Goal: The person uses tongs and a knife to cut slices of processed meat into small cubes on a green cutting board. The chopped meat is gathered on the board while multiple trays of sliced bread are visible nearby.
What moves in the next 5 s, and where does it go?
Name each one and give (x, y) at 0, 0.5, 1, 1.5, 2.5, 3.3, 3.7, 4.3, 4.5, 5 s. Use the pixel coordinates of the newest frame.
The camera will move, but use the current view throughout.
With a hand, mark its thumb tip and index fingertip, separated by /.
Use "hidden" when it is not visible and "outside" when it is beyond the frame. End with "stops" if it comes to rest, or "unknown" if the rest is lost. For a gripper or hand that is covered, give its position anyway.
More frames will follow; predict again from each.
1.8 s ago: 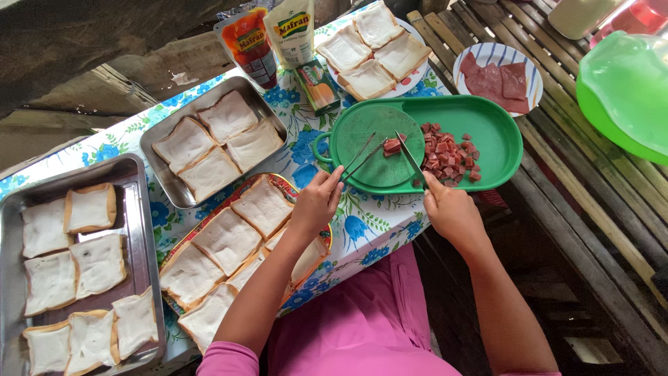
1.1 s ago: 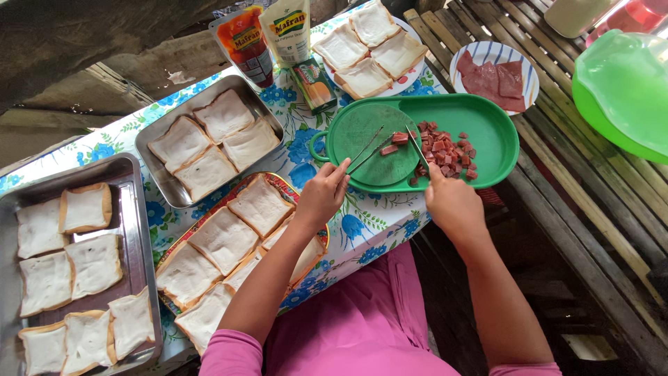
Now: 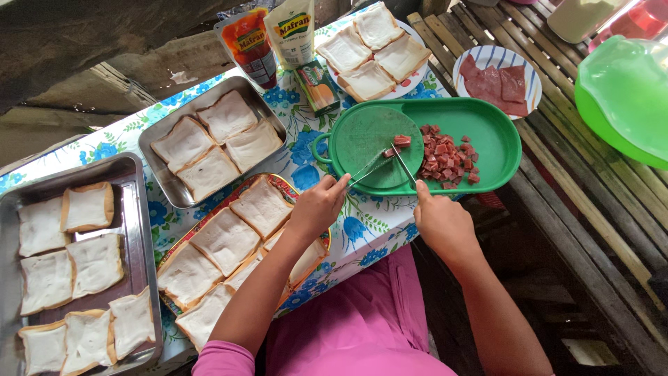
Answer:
metal tongs: (366, 169) (369, 176) (374, 173) (371, 178) (382, 180) (376, 177) (297, 151) (378, 176) (382, 173) (386, 178)
black-handled knife: (408, 171) (416, 188) (421, 186) (421, 187) (430, 191) (425, 191) (420, 192) (422, 190) (427, 190) (426, 194)
small chunk of meat strips: (389, 154) (394, 163) (401, 160) (401, 163) (410, 165) (408, 166) (408, 166) (405, 165) (412, 164) (411, 167)
left hand: (345, 192)/(349, 175) (347, 197)/(351, 181) (349, 195)/(355, 178) (346, 197)/(353, 181) (357, 197)/(364, 182) (349, 196)/(356, 180) (301, 158)/(303, 146) (354, 192)/(361, 179) (356, 189)/(364, 177) (362, 195)/(370, 181)
right hand: (418, 207)/(421, 182) (430, 224)/(431, 201) (432, 221)/(433, 198) (434, 221)/(433, 200) (442, 225)/(440, 203) (433, 223)/(435, 203) (427, 226)/(432, 207) (432, 220)/(435, 201) (436, 224)/(440, 203) (435, 226)/(436, 205)

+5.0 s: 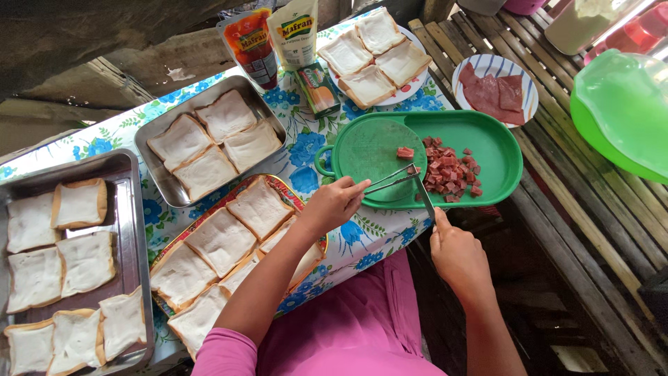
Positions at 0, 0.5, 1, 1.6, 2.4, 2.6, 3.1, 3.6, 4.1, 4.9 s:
metal tongs: (387, 181) (384, 180) (372, 163) (364, 162) (372, 158) (373, 158) (369, 160) (370, 160) (361, 162) (362, 165)
black-handled knife: (426, 197) (440, 192) (433, 191) (441, 188) (413, 171) (412, 170) (417, 174) (436, 180) (418, 185) (419, 177)
left hand: (362, 196)/(371, 183) (359, 191)/(368, 182) (348, 178)/(353, 163) (344, 179)/(348, 164) (349, 177)/(354, 163) (349, 177)/(354, 163) (348, 177)/(352, 163) (348, 177)/(351, 163) (341, 178)/(344, 164) (341, 180)/(345, 168)
right hand: (434, 229)/(435, 209) (446, 227)/(450, 207) (441, 225)/(442, 204) (445, 220)/(451, 199) (414, 206)/(425, 184) (414, 204)/(425, 183) (423, 204)/(421, 185) (436, 208)/(443, 187) (428, 223)/(431, 199) (436, 211)/(434, 190)

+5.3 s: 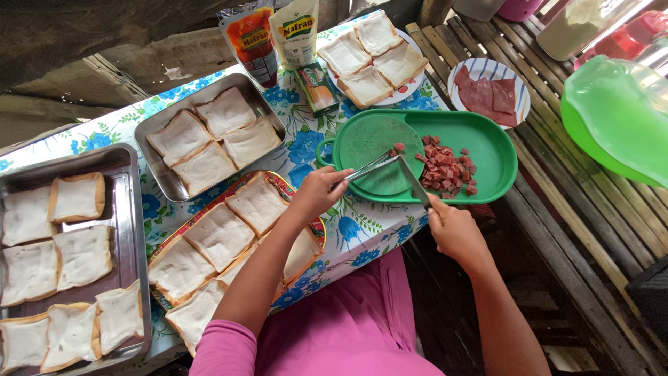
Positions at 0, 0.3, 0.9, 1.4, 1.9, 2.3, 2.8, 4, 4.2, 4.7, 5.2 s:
metal tongs: (369, 167) (368, 166) (365, 163) (399, 160) (420, 161) (430, 125) (460, 109) (487, 102) (488, 102) (491, 101) (460, 90)
black-handled knife: (416, 186) (429, 183) (413, 174) (457, 177) (460, 190) (473, 187) (502, 180) (545, 178) (546, 179) (545, 177) (522, 169)
left hand: (347, 181)/(352, 169) (346, 180)/(350, 167) (345, 178)/(347, 166) (380, 171)/(384, 160) (400, 177)/(405, 161) (416, 141)/(413, 126) (448, 116)/(443, 112) (472, 100)/(466, 109) (473, 98)/(466, 108) (478, 100)/(477, 105) (431, 93)/(427, 99)
right hand: (431, 213)/(427, 194) (435, 210)/(437, 187) (420, 200)/(421, 180) (461, 203)/(464, 186) (468, 205)/(464, 190) (475, 210)/(475, 191) (503, 201)/(504, 184) (547, 199)/(546, 185) (548, 201)/(546, 187) (545, 200)/(545, 186) (524, 195)/(524, 179)

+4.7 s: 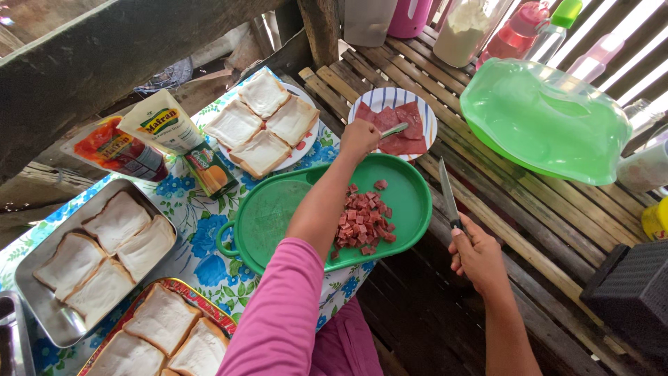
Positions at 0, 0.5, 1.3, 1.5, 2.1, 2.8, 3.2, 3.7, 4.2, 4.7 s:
metal tongs: (389, 132) (332, 145) (228, 234) (231, 236) (229, 208) (219, 276) (210, 259) (205, 259) (214, 247) (229, 254)
black-handled knife: (451, 205) (422, 206) (323, 280) (317, 295) (284, 284) (308, 255) (321, 277) (283, 291) (275, 311) (292, 258)
rectangular meat slice: (409, 120) (372, 140) (280, 238) (277, 240) (269, 240) (258, 248) (258, 250) (254, 251) (246, 250) (251, 245)
left hand: (376, 134)/(378, 138) (302, 156)/(304, 161) (197, 239)/(202, 240) (202, 240)/(208, 242) (203, 216)/(209, 217) (187, 288)/(195, 286) (182, 271)/(189, 267) (174, 273)/(182, 271) (187, 264)/(192, 255) (208, 274)/(211, 260)
right hand: (455, 231)/(455, 213) (429, 235)/(429, 214) (338, 317)/(335, 289) (336, 331)/(333, 304) (291, 302)/(286, 283) (324, 289)/(326, 263) (338, 312)/(338, 287) (310, 326)/(301, 294) (289, 336)/(282, 306) (302, 296)/(306, 265)

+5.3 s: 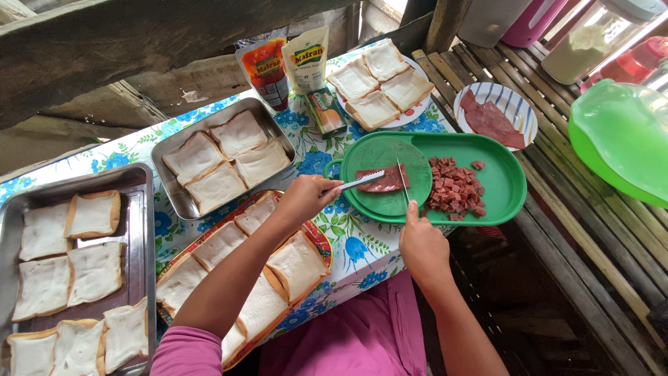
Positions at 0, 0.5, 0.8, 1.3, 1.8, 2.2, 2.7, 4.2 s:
right hand: (407, 226)/(416, 200) (412, 243)/(420, 214) (407, 231)/(415, 202) (417, 234)/(423, 208) (410, 236)/(416, 209) (410, 228)/(416, 204) (405, 232)/(414, 205) (406, 239)/(412, 212)

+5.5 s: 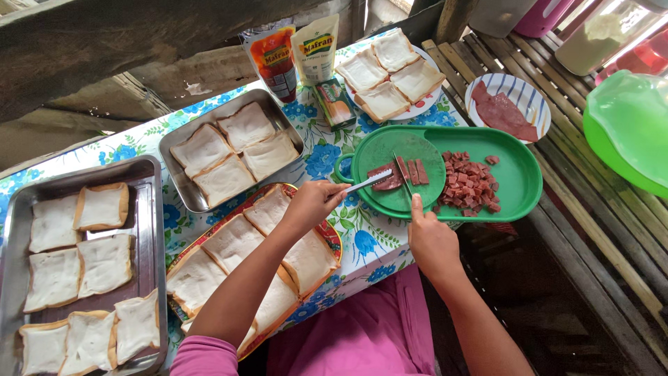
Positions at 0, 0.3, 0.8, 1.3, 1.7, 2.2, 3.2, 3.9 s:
right hand: (412, 225)/(418, 196) (420, 240)/(424, 211) (414, 235)/(418, 206) (416, 230)/(419, 202) (409, 234)/(414, 203) (414, 237)/(416, 208) (406, 233)/(410, 203) (406, 231)/(410, 202)

